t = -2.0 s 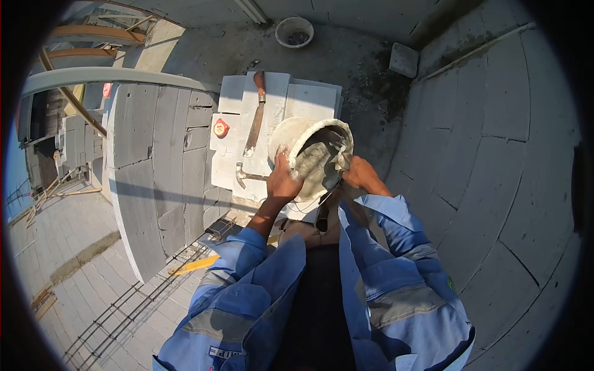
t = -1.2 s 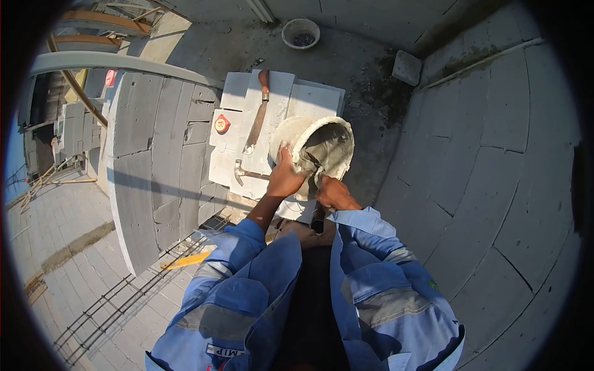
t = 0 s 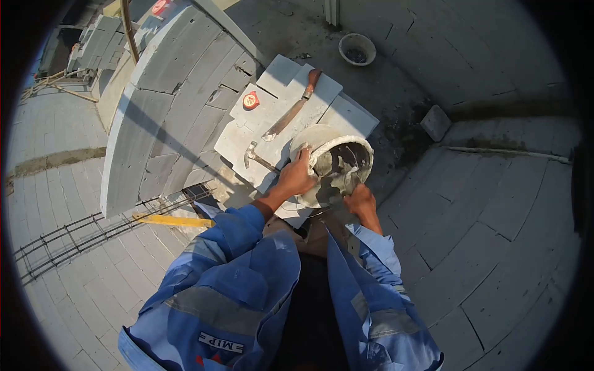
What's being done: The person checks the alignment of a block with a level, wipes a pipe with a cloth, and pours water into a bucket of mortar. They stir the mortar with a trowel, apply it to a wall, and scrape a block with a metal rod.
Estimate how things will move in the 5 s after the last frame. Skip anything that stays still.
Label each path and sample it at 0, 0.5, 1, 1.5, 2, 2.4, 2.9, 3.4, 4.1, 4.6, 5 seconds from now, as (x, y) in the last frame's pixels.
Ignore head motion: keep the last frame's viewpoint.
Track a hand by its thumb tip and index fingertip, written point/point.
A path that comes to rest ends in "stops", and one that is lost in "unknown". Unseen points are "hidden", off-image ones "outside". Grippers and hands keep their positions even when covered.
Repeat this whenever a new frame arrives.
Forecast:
white mortar bucket: (332, 165) (334, 167) (329, 164) (323, 156) (317, 165) (312, 162) stops
mortar trowel: (342, 178) (348, 183) (330, 189) (336, 176) (344, 167) (307, 134) (181, 23) outside outside outside outside
left hand: (314, 178)/(307, 147) (316, 180)/(312, 147) (306, 168)/(299, 137) (296, 158)/(293, 137) (290, 173)/(274, 158) (221, 163)/(218, 153) (108, 126)/(96, 114) (120, 121)/(109, 111) stops
right hand: (339, 193)/(346, 184) (344, 208)/(354, 200) (329, 206)/(337, 200) (347, 210)/(357, 199) (355, 205)/(363, 196) (317, 177)/(324, 168) (193, 35)/(198, 20) outside outside outside outside

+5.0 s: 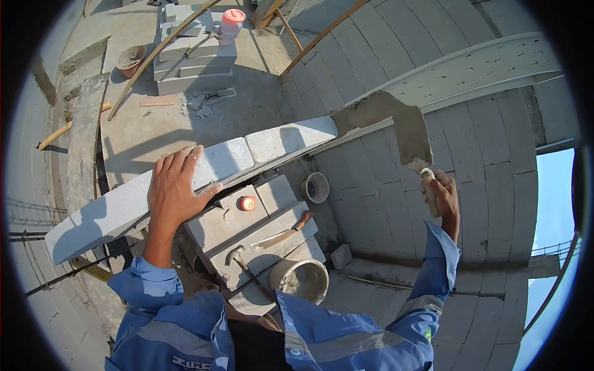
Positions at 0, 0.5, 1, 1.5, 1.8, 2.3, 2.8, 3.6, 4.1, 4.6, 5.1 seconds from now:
mortar trowel: (418, 153) (367, 140) (394, 123) (408, 110) (380, 135) (355, 134) (373, 131) (354, 135) (419, 118) (346, 137) (384, 148)
right hand: (428, 179)/(426, 182) (387, 162)/(392, 165) (413, 149)/(416, 156) (413, 137)/(410, 142) (381, 168)/(391, 170) (348, 167)/(362, 165) (364, 164)/(378, 158) (349, 165)/(361, 160) (405, 148)/(417, 145) (335, 169)/(349, 163) (373, 178)/(383, 176)

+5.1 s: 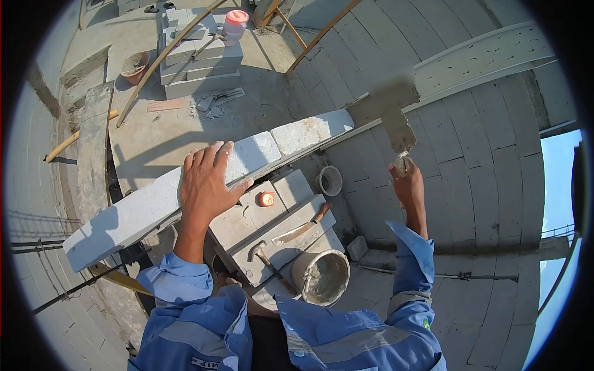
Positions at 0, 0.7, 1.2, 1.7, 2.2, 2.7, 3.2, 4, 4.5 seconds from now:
mortar trowel: (400, 136) (387, 123) (425, 109) (376, 119) (386, 115) (388, 118) (448, 121) (324, 291) (295, 254)
left hand: (242, 180)/(226, 143) (245, 181)/(228, 144) (246, 181)/(228, 144) (244, 181)/(228, 144) (244, 181)/(229, 143) (244, 181)/(229, 144) (247, 181)/(230, 142) (267, 212)/(259, 190) (305, 313)/(298, 301)
right hand: (392, 165)/(400, 162) (383, 154)/(393, 149) (412, 140)/(425, 135) (376, 148)/(385, 143) (384, 149)/(395, 145) (383, 149)/(393, 143) (431, 157)/(440, 153) (332, 298)/(335, 294) (354, 273)/(350, 273)

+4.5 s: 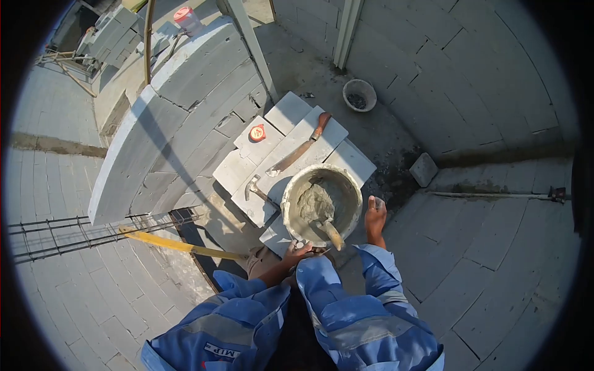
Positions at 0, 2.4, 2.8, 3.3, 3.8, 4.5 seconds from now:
machete with wooden handle: (301, 147) (393, 127) (391, 118) (398, 179) (388, 159) (379, 154)
light concrete block: (348, 163) (336, 203) (338, 195) (351, 185) (367, 172) (370, 166)
left hand: (308, 256)/(309, 241) (269, 246)/(273, 252) (270, 233)/(278, 238) (302, 217)/(295, 212) (369, 165)/(358, 156) (369, 165)/(360, 157)
right hand: (370, 195)/(372, 196) (382, 150)/(387, 160) (383, 143)/(388, 149) (385, 200)/(386, 201) (396, 178)/(389, 182) (393, 174)/(390, 178)

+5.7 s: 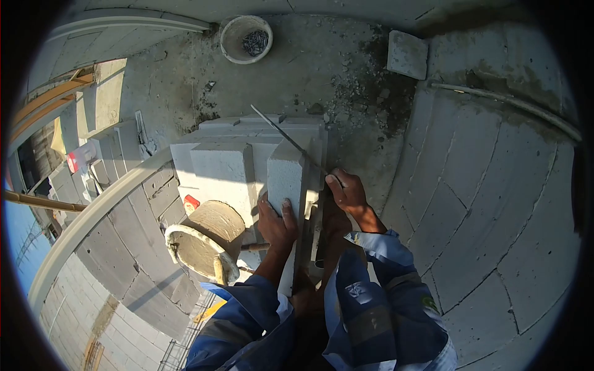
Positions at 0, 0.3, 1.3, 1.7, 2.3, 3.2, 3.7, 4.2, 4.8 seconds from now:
machete with wooden handle: (297, 147) (307, 142) (311, 139) (302, 151) (288, 159) (283, 154) (283, 157) (279, 153) (284, 144)
light concrete block: (286, 199) (286, 198) (288, 198) (268, 214) stops
left hand: (287, 202)/(267, 191) (284, 202)/(269, 192) (286, 203)/(268, 193) (303, 205)/(266, 194) stops
right hand: (328, 179)/(331, 180) (332, 176)/(335, 179) (342, 171)/(345, 178) (346, 141)/(373, 134) (315, 149)/(345, 125) (315, 139)/(331, 121) (310, 148)/(334, 124) (300, 140)/(329, 114) (308, 132)/(331, 113)

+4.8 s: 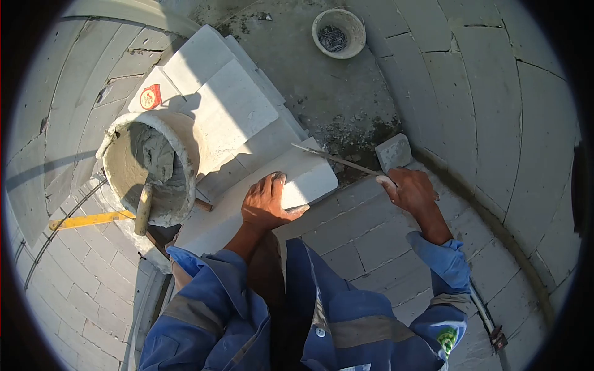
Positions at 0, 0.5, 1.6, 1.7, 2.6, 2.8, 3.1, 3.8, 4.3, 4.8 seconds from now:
machete with wooden handle: (343, 162) (337, 157) (321, 160) (318, 155) (337, 147) (338, 150) (345, 149) (353, 161) (338, 163) (325, 161)
light concrete block: (264, 195) (263, 193) (266, 191) (265, 191) (273, 190) (273, 192) (274, 190) (284, 187) (296, 185) (295, 186)
right hand: (378, 181)/(395, 184) (369, 171)/(385, 175) (361, 178)/(376, 179) (357, 172)/(371, 173) (365, 157)/(377, 161) (368, 162)/(380, 166) (370, 161)/(382, 165) (373, 175)/(383, 183) (336, 203)/(334, 207) (319, 188)/(315, 192)

